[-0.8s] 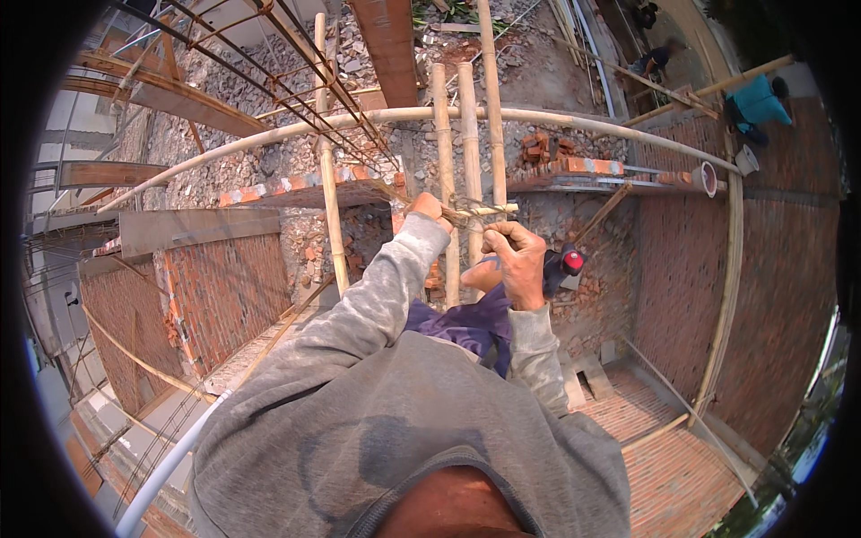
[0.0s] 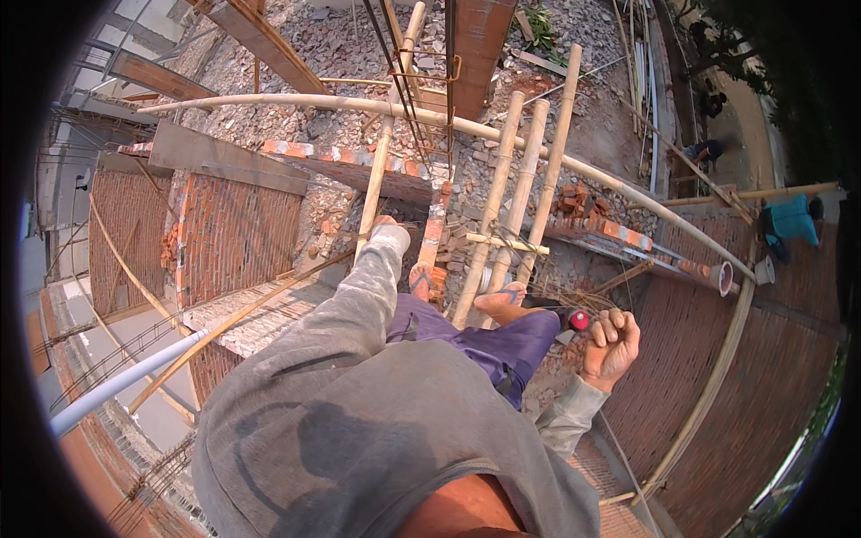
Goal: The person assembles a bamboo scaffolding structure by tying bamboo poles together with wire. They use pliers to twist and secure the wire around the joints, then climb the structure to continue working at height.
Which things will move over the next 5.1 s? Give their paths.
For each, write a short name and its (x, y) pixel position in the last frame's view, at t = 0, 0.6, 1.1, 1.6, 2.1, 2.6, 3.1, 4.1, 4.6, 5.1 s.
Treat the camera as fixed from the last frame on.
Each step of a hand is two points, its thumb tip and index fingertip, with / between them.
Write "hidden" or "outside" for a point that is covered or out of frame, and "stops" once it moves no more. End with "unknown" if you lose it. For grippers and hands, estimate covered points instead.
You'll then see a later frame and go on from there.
thin piece of tie wire: hidden hidden hidden (427, 188) (445, 239) (504, 272) (554, 265) (435, 264) (485, 310) (501, 323)
left hand: (396, 234)/(390, 235) (335, 192)/(327, 206) (376, 158)/(374, 160) (423, 182)/(421, 180) (452, 240)/(452, 228) (499, 283)/(503, 271) (543, 270)/(542, 258) (367, 257)/(379, 237) (471, 301)/(471, 306) (488, 340)/(482, 342)
right hand: (635, 318)/(626, 327) (596, 296)/(590, 305) (532, 295)/(528, 304) (534, 279)/(530, 277) (502, 300)/(504, 302) (509, 277)/(517, 271) (558, 285)/(562, 266) (488, 311)/(486, 299) (495, 325)/(499, 330) (537, 319)/(519, 303)

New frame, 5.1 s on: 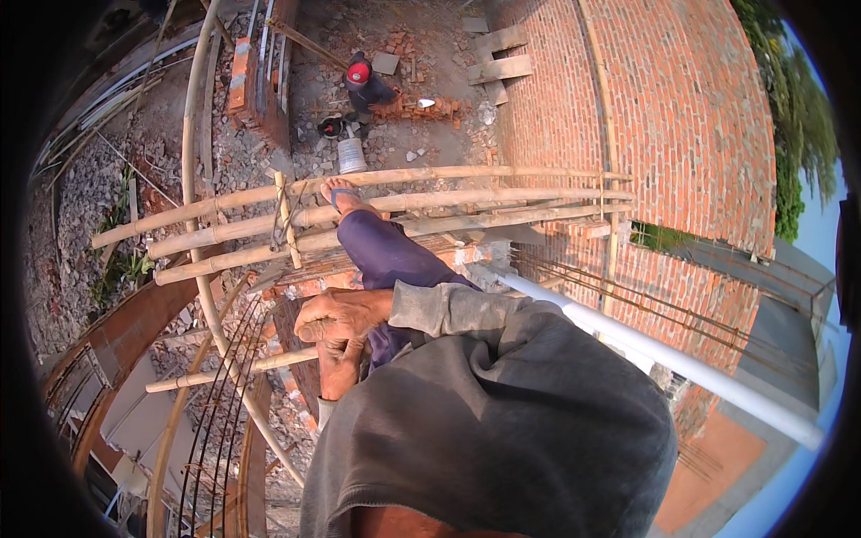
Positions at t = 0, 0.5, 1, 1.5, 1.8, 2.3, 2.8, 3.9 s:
thin piece of tie wire: (331, 343) (332, 306) (341, 321) (332, 323) (324, 334) (324, 340) (307, 338) hidden
left hand: (358, 331)/(364, 332) (332, 319)/(341, 310) (347, 331)/(354, 330) (329, 334)/(331, 328) (329, 342)/(329, 335) (326, 345)/(327, 337) (315, 362)/(315, 357) (326, 390)/(310, 383)
right hand: (303, 336)/(303, 329) (332, 302)/(336, 301) (337, 311)/(335, 304) (330, 328)/(337, 323) (325, 337)/(326, 321) (324, 333)/(326, 322) (325, 301)/(326, 293) (319, 233)/(304, 225)

